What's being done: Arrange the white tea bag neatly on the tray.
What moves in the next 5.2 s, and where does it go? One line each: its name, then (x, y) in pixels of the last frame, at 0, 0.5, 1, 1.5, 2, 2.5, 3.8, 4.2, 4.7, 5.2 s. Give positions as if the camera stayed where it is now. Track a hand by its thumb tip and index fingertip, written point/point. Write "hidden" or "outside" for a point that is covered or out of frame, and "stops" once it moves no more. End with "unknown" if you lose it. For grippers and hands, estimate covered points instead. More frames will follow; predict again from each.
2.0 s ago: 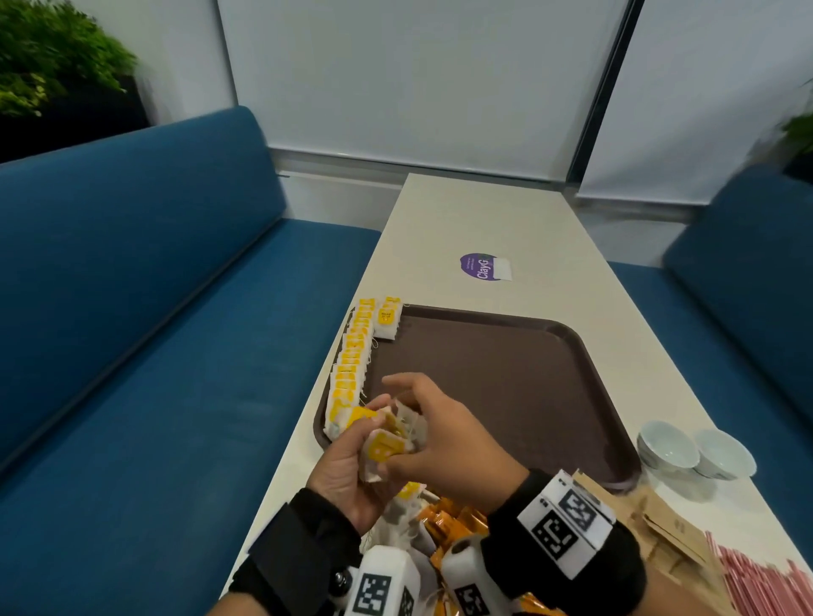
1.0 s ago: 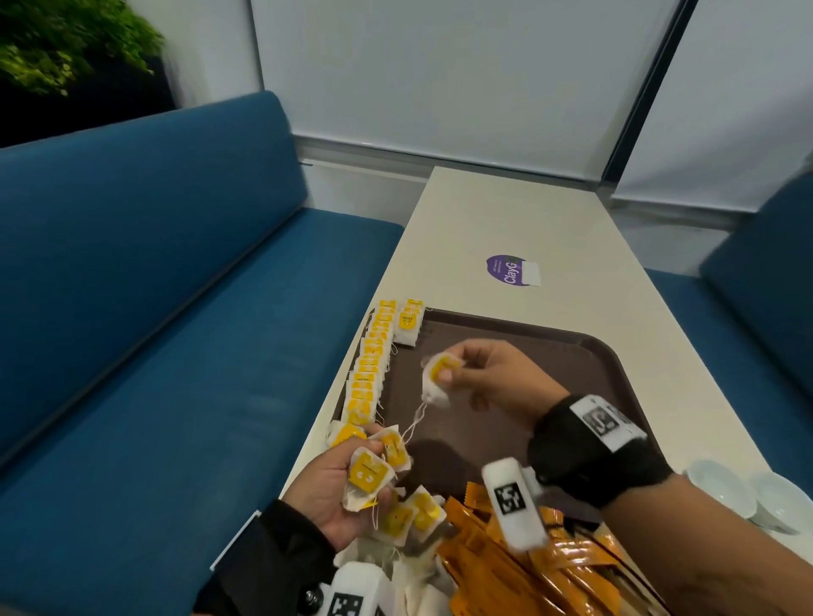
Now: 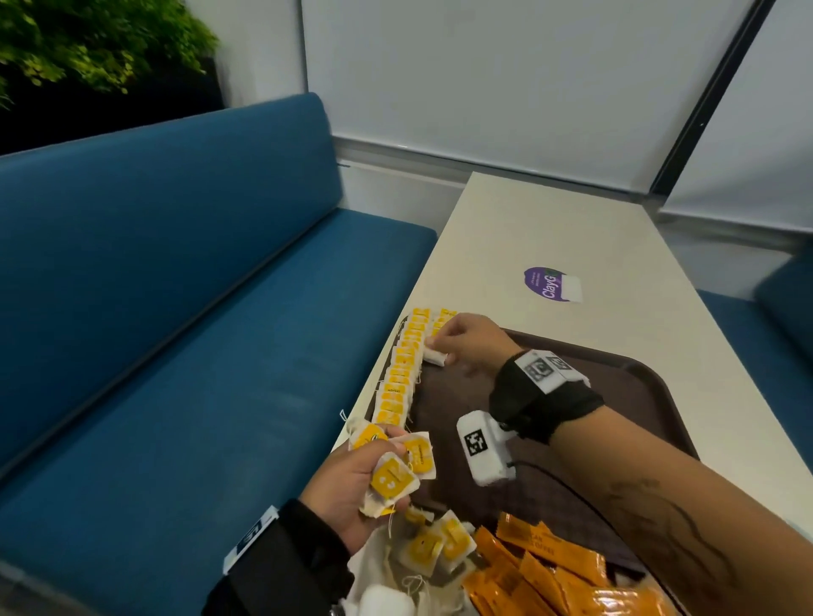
bunch of white tea bags with yellow tags: (390, 466) (400, 476) (391, 484) (391, 488) (397, 497) (423, 540) (395, 473) (411, 483) (394, 485) (394, 473)
white tea bag with yellow tag: (417, 455) (434, 440) (442, 358) (436, 353) (431, 353) (440, 358) hidden hidden hidden hidden
white tea bag with yellow tag: (368, 437) (378, 443) (374, 448) (378, 450) (385, 457) (420, 482) (436, 358) (438, 363) (438, 363) hidden
white tea bag with yellow tag: (393, 478) (408, 487) (399, 494) (398, 499) (404, 509) (427, 545) (402, 470) (421, 478) (448, 391) (432, 367)
left hand: (404, 445)/(408, 439) (417, 433)/(426, 430) (408, 445)/(421, 437) (411, 455)/(421, 444) (420, 461)/(429, 450) (460, 505)/(461, 491) (410, 461)/(416, 435) (424, 459)/(432, 436) (409, 457)/(419, 442) (408, 479)/(421, 434)
right hand: (424, 341)/(438, 342) (441, 439)/(448, 436) (442, 350)/(449, 350) (443, 344)/(454, 327) (432, 375)/(426, 362) (430, 482)/(400, 463) (438, 341)/(450, 335) (420, 475)/(428, 462) (448, 385)/(456, 385) (436, 364)/(436, 355)

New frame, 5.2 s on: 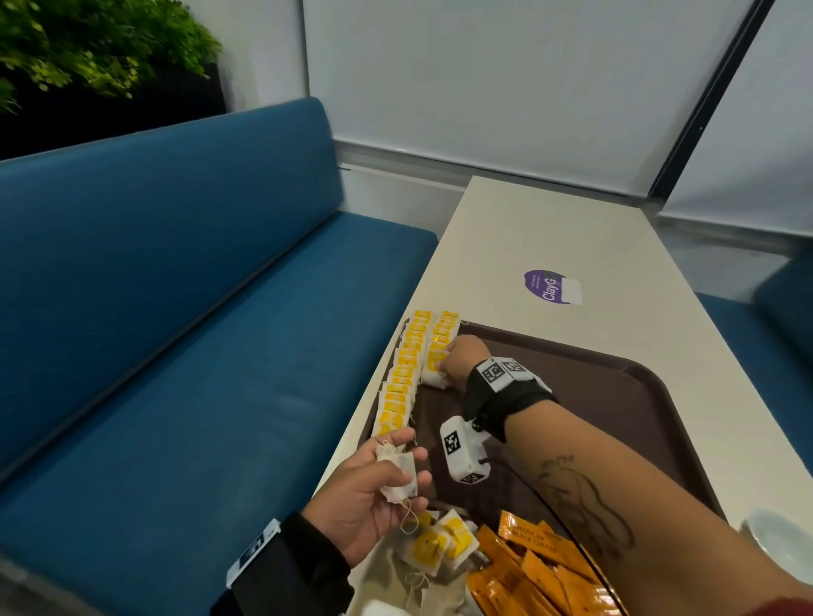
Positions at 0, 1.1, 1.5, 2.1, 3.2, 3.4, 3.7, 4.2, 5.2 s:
bunch of white tea bags with yellow tags: (398, 472) (403, 489) hidden hidden hidden hidden hidden hidden hidden
heap of white tea bags with yellow tags: (432, 555) (432, 555) (432, 555) (432, 555) (432, 555) (432, 555) (432, 555) (432, 555) (437, 581)
white tea bag with yellow tag: hidden (405, 492) (442, 397) (433, 370) (437, 380) (437, 380) hidden hidden hidden
white tea bag with yellow tag: hidden hidden (383, 491) (394, 477) (442, 449) (462, 400) (445, 391) (432, 382) (437, 391)
left hand: (412, 478)/(425, 434) (408, 438)/(446, 443) (399, 445)/(413, 435) (393, 470)/(418, 430) (409, 459)/(419, 456) (383, 464)/(392, 454) (378, 484)/(384, 463) (389, 495)/(382, 456) outside/(429, 509)
right hand: (438, 365)/(438, 356) (405, 504)/(406, 484) (450, 390)/(457, 394) (431, 349)/(442, 350) (454, 438)/(459, 439) (471, 393)/(480, 399) (449, 375)/(455, 377) (440, 365)/(442, 364) outside/(441, 528)

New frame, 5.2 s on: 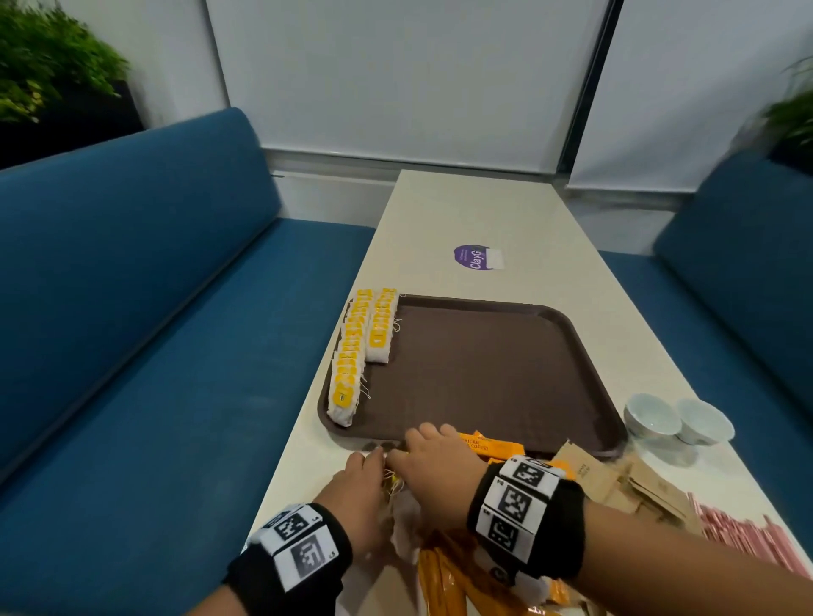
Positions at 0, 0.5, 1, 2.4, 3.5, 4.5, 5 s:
heap of white tea bags with yellow tags: (398, 495) (399, 485) (389, 406) (348, 425) (343, 422) (353, 412) (363, 417)
white tea bag with yellow tag: hidden hidden hidden (387, 426) (398, 340) (373, 347) (373, 347)
white tea bag with yellow tag: hidden hidden hidden hidden (359, 405) (370, 392) (380, 397)
left hand: (396, 529)/(385, 444) (382, 497)/(386, 469) (417, 453)/(407, 392) (357, 404)/(362, 403) (363, 405)/(370, 406) (368, 399)/(379, 397) (377, 406)/(379, 392)
right hand: (411, 515)/(396, 453) (419, 471)/(394, 450) (406, 416)/(408, 405) (397, 413)/(398, 416) (395, 329)/(393, 328) (369, 373)/(382, 380) (389, 407)/(377, 399)

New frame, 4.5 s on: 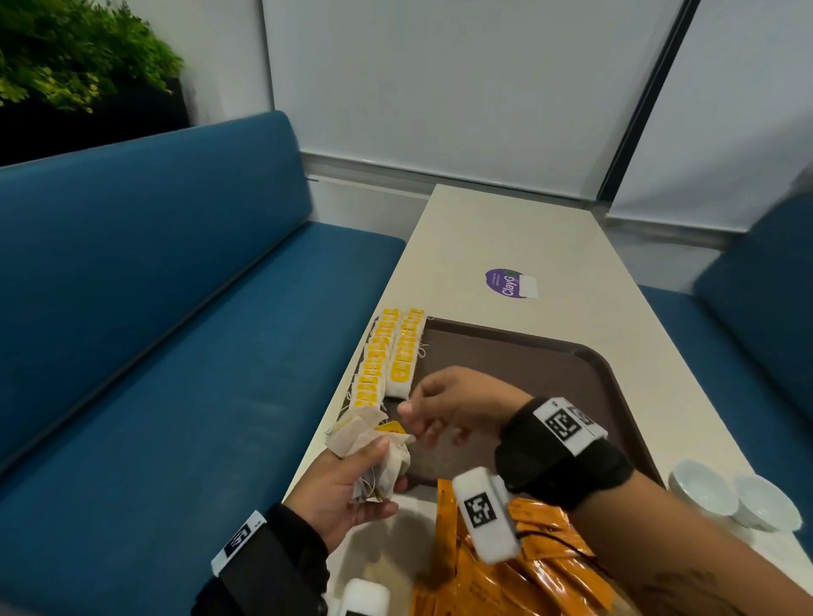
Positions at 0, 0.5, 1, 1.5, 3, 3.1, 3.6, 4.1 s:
heap of white tea bags with yellow tags: (371, 448) (382, 458) (356, 444) (374, 459) (365, 498) (364, 493) (371, 470) (381, 458)
white tea bag with yellow tag: (393, 431) (404, 439) (403, 381) (397, 393) (395, 392) hidden hidden hidden
white tea bag with yellow tag: hidden hidden hidden hidden (415, 410) (407, 407) (393, 401) hidden
left hand: (390, 440)/(401, 436) (399, 449)/(402, 432) (372, 432)/(383, 423) (389, 453)/(399, 446) (380, 493)/(380, 490) (368, 488)/(376, 485) (376, 458)/(380, 446) (390, 455)/(394, 438)
right hand: (394, 411)/(407, 420) (412, 451)/(400, 442) (412, 371)/(415, 377) (397, 369)/(403, 371) (423, 402)/(409, 385) (412, 399)/(402, 386) (401, 385)/(394, 378) (381, 424)/(379, 408)

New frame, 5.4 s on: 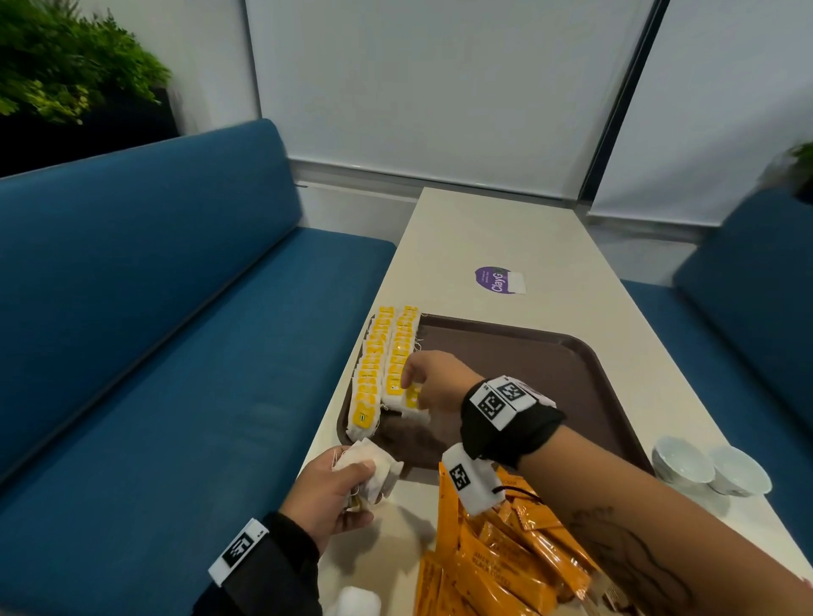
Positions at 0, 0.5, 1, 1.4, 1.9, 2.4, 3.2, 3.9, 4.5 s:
heap of white tea bags with yellow tags: (368, 469) (365, 454) (377, 440) (393, 458) (398, 470) (405, 459) (375, 464) (368, 458) (376, 471)
white tea bag with yellow tag: (414, 401) (391, 395) (397, 400) (397, 400) (397, 400) (397, 400) hidden hidden hidden
white tea bag with yellow tag: hidden hidden hidden (396, 439) (426, 423) (424, 428) (401, 385) (393, 409) (395, 411)
left hand: (369, 462)/(373, 453) (368, 446)/(370, 438) (382, 431)/(384, 422) (400, 447)/(401, 442) (403, 445)/(413, 443) (415, 448)/(412, 426) (378, 456)/(377, 443) (364, 443)/(365, 447) (391, 427)/(402, 438)
right hand: (422, 400)/(402, 388) (397, 389)/(393, 380) (383, 388)/(387, 388) (404, 430)/(407, 430) (437, 405)/(428, 402) (414, 398)/(414, 409) (405, 382)/(410, 379) (390, 390)/(394, 373) (430, 433)/(426, 434)

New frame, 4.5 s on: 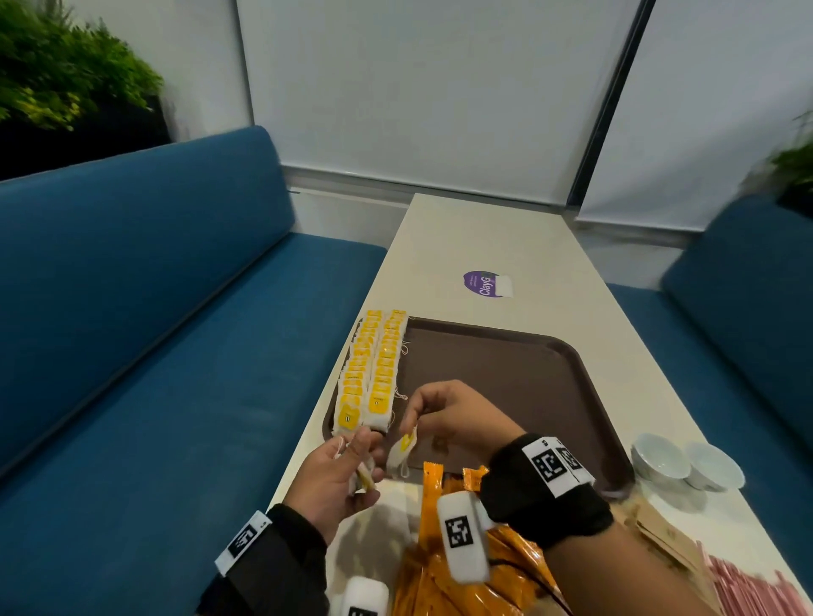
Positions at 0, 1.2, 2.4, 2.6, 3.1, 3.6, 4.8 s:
heap of white tea bags with yellow tags: (358, 469) (334, 470) hidden hidden hidden hidden hidden
white tea bag with yellow tag: (401, 448) (372, 424) (368, 420) hidden hidden hidden hidden
white tea bag with yellow tag: hidden (340, 470) (388, 414) (379, 426) (370, 428) (369, 419) hidden
white tea bag with yellow tag: hidden hidden (339, 487) (327, 488) (317, 487) (345, 456) (348, 430)
left hand: (374, 425)/(385, 436) (343, 454)/(354, 442) (361, 452)/(376, 449) (348, 463)/(361, 447) (326, 473)/(345, 449) (350, 479)/(365, 419) (329, 455)/(337, 432)
right hand: (411, 432)/(407, 432) (377, 431)/(381, 426) (386, 405)/(396, 406) (381, 405)/(388, 413) (376, 411)/(378, 416) (358, 498)/(349, 452) (358, 433)/(354, 415)

